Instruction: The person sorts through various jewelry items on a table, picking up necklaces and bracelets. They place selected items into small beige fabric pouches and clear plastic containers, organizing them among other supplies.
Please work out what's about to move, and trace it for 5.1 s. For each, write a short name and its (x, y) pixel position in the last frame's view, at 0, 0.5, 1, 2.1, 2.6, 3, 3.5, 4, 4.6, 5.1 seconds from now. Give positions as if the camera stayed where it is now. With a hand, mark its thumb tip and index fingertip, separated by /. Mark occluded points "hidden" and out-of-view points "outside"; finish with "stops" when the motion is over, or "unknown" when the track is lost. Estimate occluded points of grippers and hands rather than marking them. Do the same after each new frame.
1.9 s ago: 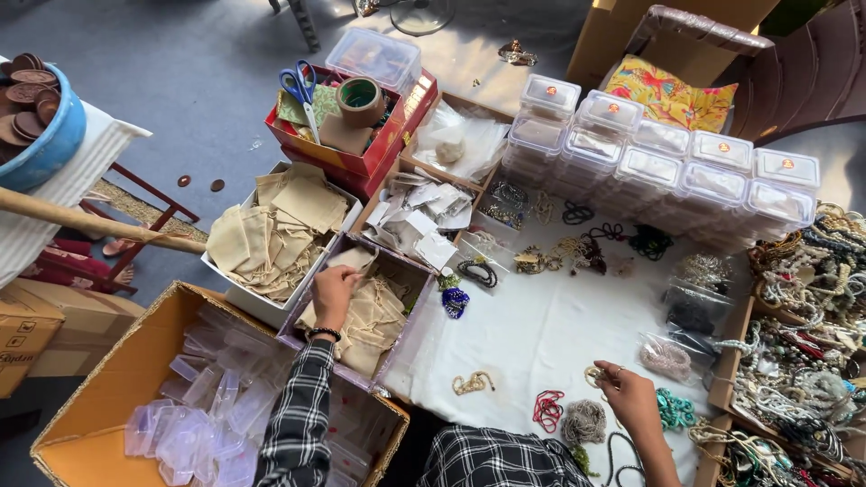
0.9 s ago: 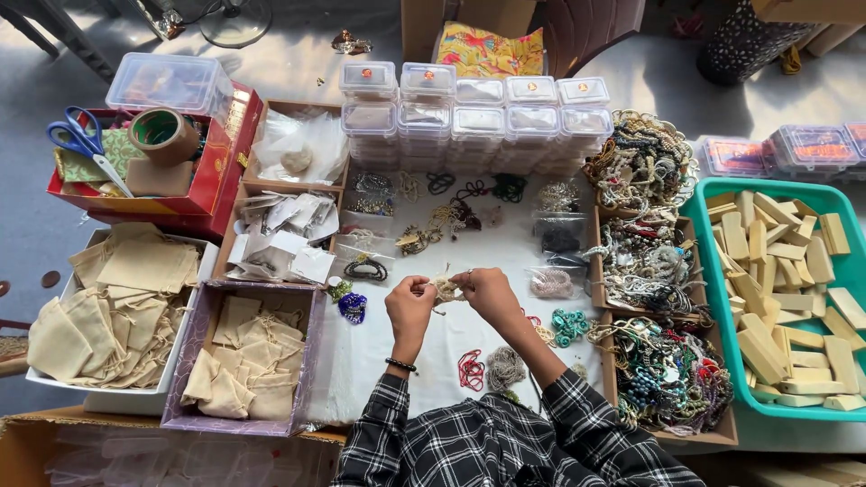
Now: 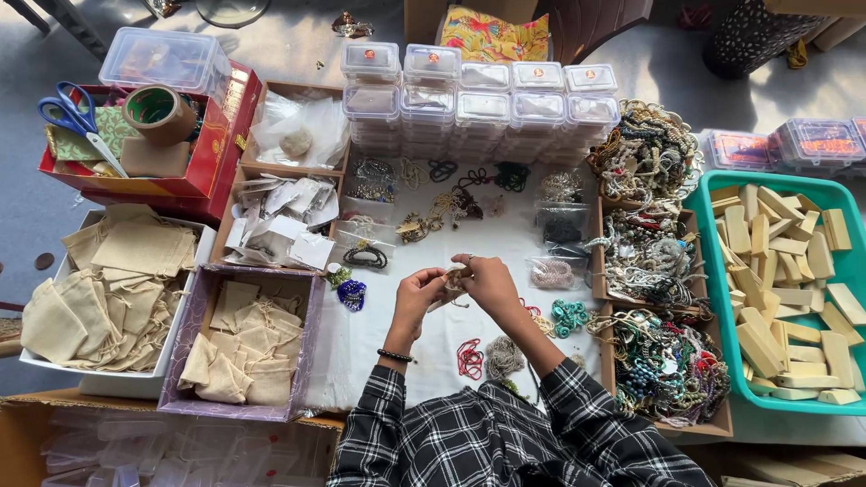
beige drawstring pouch: (451, 287) (452, 291) (462, 285) (491, 287) (488, 289) (497, 290) (433, 303) (449, 277) (460, 274) (466, 279)
clear plastic lidded container: hidden hidden hidden hidden hidden hidden (390, 282) (428, 299) (456, 285) (466, 299)
right hand: (464, 279)/(453, 258) (462, 300)/(458, 274) (478, 276)/(489, 269) (507, 283)/(508, 278) (505, 286)/(506, 282) (513, 290)/(514, 281) (459, 299)/(452, 293) (469, 282)/(471, 276) (459, 290)/(493, 271) (474, 283)/(481, 265)

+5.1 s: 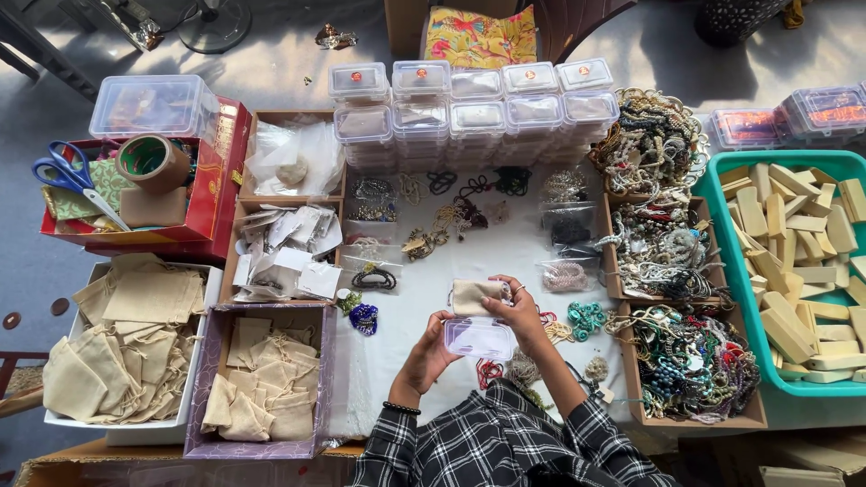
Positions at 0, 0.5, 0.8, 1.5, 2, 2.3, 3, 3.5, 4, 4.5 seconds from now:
beige drawstring pouch: (476, 296) (472, 307) (471, 318) hidden hidden hidden hidden hidden hidden hidden
clear plastic lidded container: (479, 319) (476, 322) (473, 329) (478, 322) (471, 331) (470, 337) (497, 65) (468, 73) stops
cream bead necklace: (556, 330) (556, 330) (556, 330) (556, 330) (556, 330) (556, 330) (556, 330) (556, 330) (556, 330) (535, 320)
left hand: (445, 327)/(445, 312) (455, 316)/(447, 288) (431, 327)/(447, 294) (465, 330)/(450, 297) (460, 337)/(454, 310) (460, 339)/(455, 320) (285, 383)/(258, 379) (289, 387)/(274, 384) (254, 387)/(251, 395) (297, 369)/(279, 361)
right hand: (485, 300)/(490, 280) (513, 332)/(496, 275) (497, 346)/(487, 283) (494, 333)/(494, 294) (487, 344)/(486, 308) (484, 342)/(484, 321) (497, 70)/(496, 78) (486, 79)/(476, 91) (528, 280)/(528, 269) (538, 325)/(547, 316)

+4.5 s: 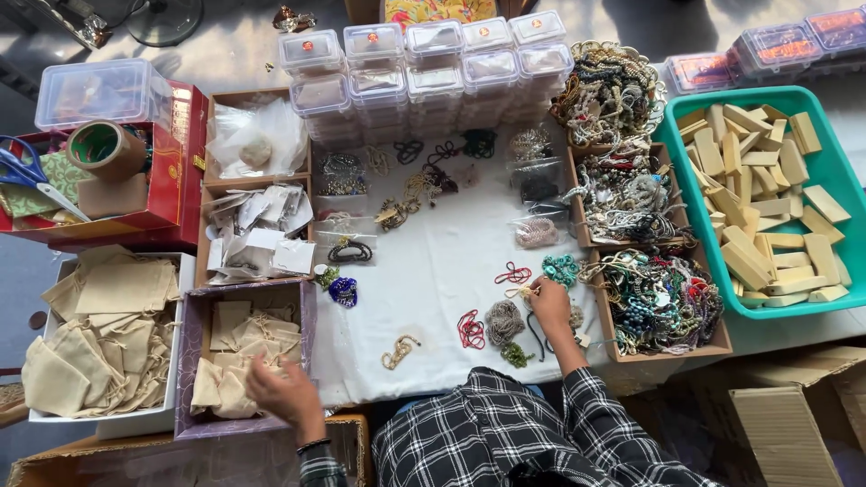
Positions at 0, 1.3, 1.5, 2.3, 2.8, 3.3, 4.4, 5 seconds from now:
cream bead necklace: (521, 292) (450, 306) (463, 302) (503, 291) (493, 301) (528, 322) (477, 266) (468, 259)
beige drawstring pouch: hidden hidden hidden (205, 399) (338, 293) (438, 245) (454, 241) (463, 260)
left hand: (287, 358)/(269, 352) (435, 281)/(443, 284) (477, 297)/(484, 301) (249, 396)/(222, 402) (351, 291)/(335, 280) (452, 281)/(433, 258) (455, 256)/(451, 253) (459, 257)/(455, 256)
right hand: (525, 296)/(532, 287) (468, 282)/(464, 268) (481, 289)/(468, 295) (496, 270)/(502, 277) (488, 278)/(480, 281) (523, 301)/(512, 300) (471, 251)/(460, 252) (484, 255)/(472, 253)

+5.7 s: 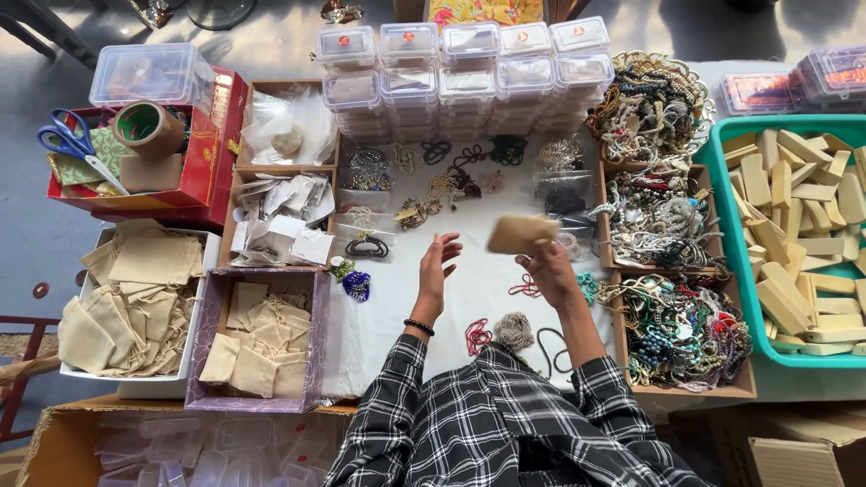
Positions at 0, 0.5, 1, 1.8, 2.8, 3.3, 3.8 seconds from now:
beige drawstring pouch: (521, 235) (510, 280) (512, 293) (477, 291) stops
left hand: (444, 241)/(462, 241) (437, 249)/(479, 251) (439, 259)/(480, 259) (473, 283)/(481, 283) (485, 288)/(488, 281) (473, 278)/(480, 282) (460, 274)/(476, 268)
right hand: (504, 269)/(502, 259) (509, 274)/(509, 271) (514, 282)/(512, 284) (493, 289)/(488, 277) (507, 277)/(496, 276) (508, 275)/(507, 269) (499, 281)/(506, 257)

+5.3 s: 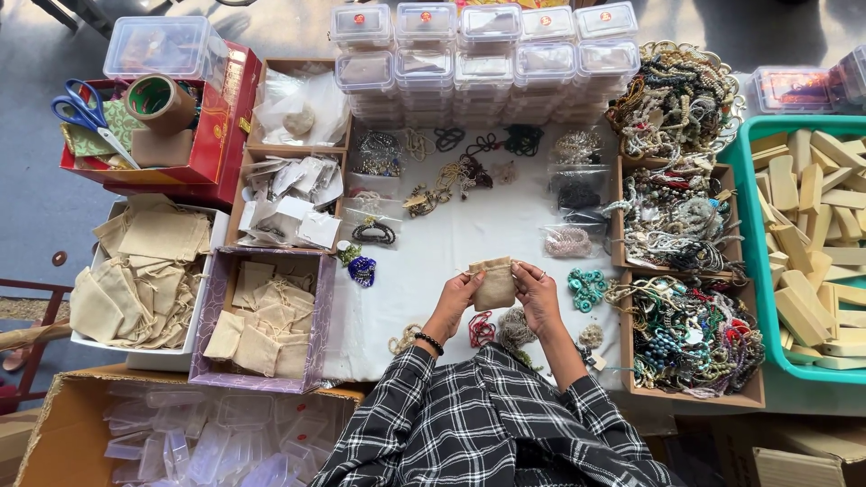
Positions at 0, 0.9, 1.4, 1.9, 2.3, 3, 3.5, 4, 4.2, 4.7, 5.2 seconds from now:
beige drawstring pouch: (492, 283) (488, 285) (488, 287) (487, 286) (495, 282) (494, 276) (495, 273) (486, 280) (488, 286) (481, 292) (482, 298)
left hand: (482, 273)/(489, 277) (478, 272)/(486, 280) (478, 272)/(486, 278) (478, 273)/(486, 275) (473, 272)/(460, 261) (474, 272)/(469, 260) (466, 268)/(475, 258) (470, 274)/(466, 265) (472, 282)/(471, 264) (465, 282)/(468, 279) (466, 286)/(470, 283)
right hand: (516, 267)/(514, 262) (505, 271)/(503, 259) (500, 279)/(497, 268) (508, 277)/(511, 258) (514, 272)/(520, 263) (511, 271)/(525, 253) (521, 267)/(517, 258) (506, 278)/(510, 269) (501, 284)/(501, 267) (496, 285)/(490, 279) (492, 286)/(489, 280)

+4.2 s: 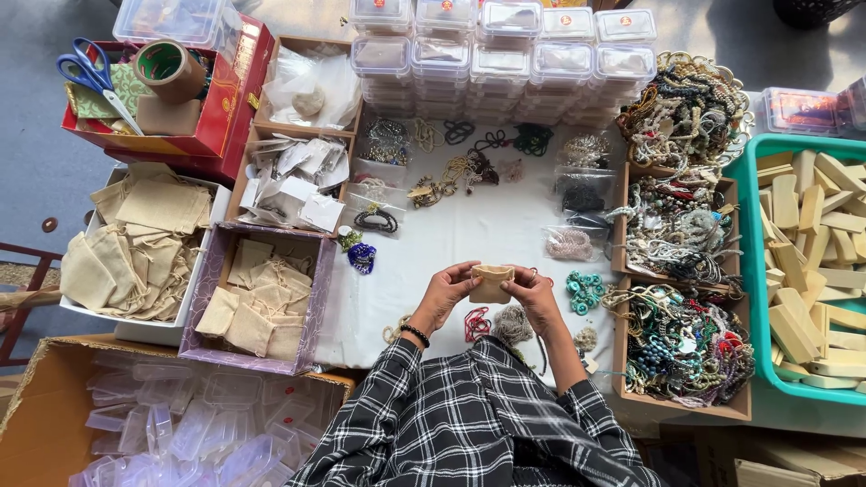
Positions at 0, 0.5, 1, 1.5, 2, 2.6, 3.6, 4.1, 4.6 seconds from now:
beige drawstring pouch: (491, 283) (484, 288) (484, 294) (484, 297) (484, 282) (479, 283) (485, 269) (518, 237) (533, 203)
left hand: (476, 278)/(476, 260) (469, 278)/(471, 275) (469, 281)/(473, 278) (464, 286)/(472, 283) (473, 281)/(474, 265) (465, 280)/(474, 272) (467, 263)/(469, 263) (508, 235)/(507, 229) (517, 207)/(534, 195)
right hand: (504, 282)/(505, 265) (498, 283)/(493, 276) (494, 283)/(491, 277) (498, 290)/(495, 284) (496, 279)/(491, 265) (495, 283)/(488, 270) (498, 275)/(495, 260) (519, 281)/(511, 265) (552, 302)/(546, 285)

